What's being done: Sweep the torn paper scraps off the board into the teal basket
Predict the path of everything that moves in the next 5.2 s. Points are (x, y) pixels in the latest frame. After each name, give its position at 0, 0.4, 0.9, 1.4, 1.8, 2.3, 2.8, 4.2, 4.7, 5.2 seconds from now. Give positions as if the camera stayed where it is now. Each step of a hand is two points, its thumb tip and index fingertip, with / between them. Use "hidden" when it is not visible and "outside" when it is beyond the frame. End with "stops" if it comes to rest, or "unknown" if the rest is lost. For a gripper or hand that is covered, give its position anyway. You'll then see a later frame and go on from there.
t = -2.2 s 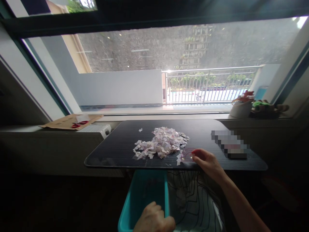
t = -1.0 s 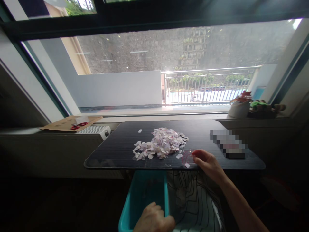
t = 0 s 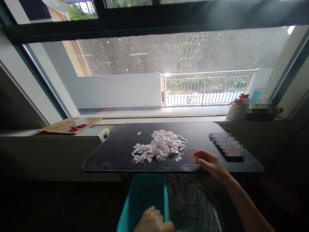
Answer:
clear pink protractor: (191, 157) (186, 155) (187, 154) (187, 155) (188, 155) (191, 155) (185, 158) (178, 165) (170, 169) (187, 158)
right hand: (195, 159)/(193, 157) (189, 157)/(187, 155) (190, 156)/(188, 154) (191, 156)/(189, 154) (191, 156)/(189, 154) (194, 155)/(191, 154) (190, 159)/(188, 157) (182, 171)/(178, 165) (175, 173)/(172, 170) (194, 162)/(190, 159)

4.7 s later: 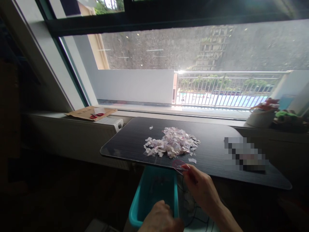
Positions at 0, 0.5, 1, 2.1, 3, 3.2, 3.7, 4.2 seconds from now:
clear pink protractor: (182, 167) (199, 158) (201, 167) (194, 160) (203, 167) (203, 167) (206, 168) (195, 167)
left hand: outside/(175, 231) outside/(171, 231) outside/(172, 231) outside/(171, 231) outside/(169, 231) outside/(168, 231) outside/(170, 231) outside
right hand: (187, 172)/(183, 168) (207, 164)/(203, 160) (208, 172)/(203, 168) (201, 161)/(196, 162) (208, 168)/(206, 173) (209, 169)/(207, 173) (212, 171)/(209, 175) (199, 170)/(196, 171)

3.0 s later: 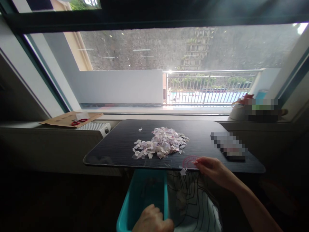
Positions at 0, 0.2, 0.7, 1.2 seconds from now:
clear pink protractor: (191, 164) (191, 164) (194, 164) (183, 165)
right hand: (195, 164)/(195, 169) (197, 165)/(195, 169) (199, 167)/(197, 170) (187, 168)/(185, 168)

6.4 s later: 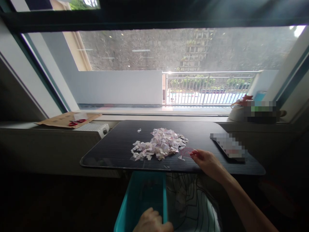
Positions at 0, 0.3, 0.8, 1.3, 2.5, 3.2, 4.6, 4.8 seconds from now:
teal plastic basket: (143, 201) (143, 201) (144, 201) (144, 202) (159, 200) (151, 199) (142, 202) (141, 201)
clear pink protractor: (187, 153) (187, 153) (186, 159) (183, 161) (177, 168) (188, 155) (187, 157) (184, 154)
right hand: (191, 155)/(190, 156) (191, 155)/(190, 157) (191, 161)/(190, 164) (189, 162)/(188, 165) (184, 171)/(183, 175) (192, 160)/(190, 159) (193, 159)/(191, 161) (190, 157)/(189, 159)

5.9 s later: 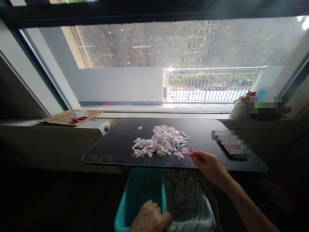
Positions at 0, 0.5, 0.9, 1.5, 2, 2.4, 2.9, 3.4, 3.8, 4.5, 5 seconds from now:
clear pink protractor: (187, 152) (189, 154) (186, 156) (188, 157) (186, 159) (189, 157) (191, 154) (191, 160) (191, 162) (184, 151) (183, 154)
right hand: (194, 156)/(192, 158) (193, 158)/(191, 161) (191, 160)/(190, 164) (193, 160)/(191, 161) (191, 162)/(192, 169) (193, 162)/(191, 165) (195, 158)/(194, 161) (195, 162)/(194, 164) (196, 165)/(194, 168) (188, 154)/(186, 156) (188, 158)/(185, 159)

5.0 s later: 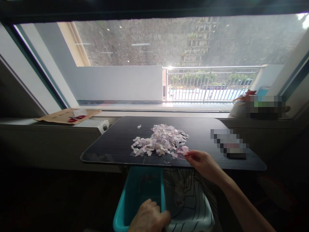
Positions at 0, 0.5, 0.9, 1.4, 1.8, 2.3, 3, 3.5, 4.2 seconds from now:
clear pink protractor: (182, 153) (182, 152) (172, 156) (174, 155) (168, 158) (163, 156) (165, 158) (167, 156) (167, 159)
left hand: (164, 231)/(162, 227) outside/(163, 228) outside/(164, 227) outside/(164, 227) outside/(165, 226) (166, 231)/(164, 225) outside/(166, 227) outside/(166, 227) outside/(166, 228)
right hand: (187, 157)/(185, 158) (185, 155)/(183, 157) (174, 157)/(173, 161) (178, 158)/(177, 160) (171, 160)/(171, 164) (166, 159)/(166, 163) (169, 160)/(169, 164) (169, 160)/(170, 163) (172, 163)/(172, 166)

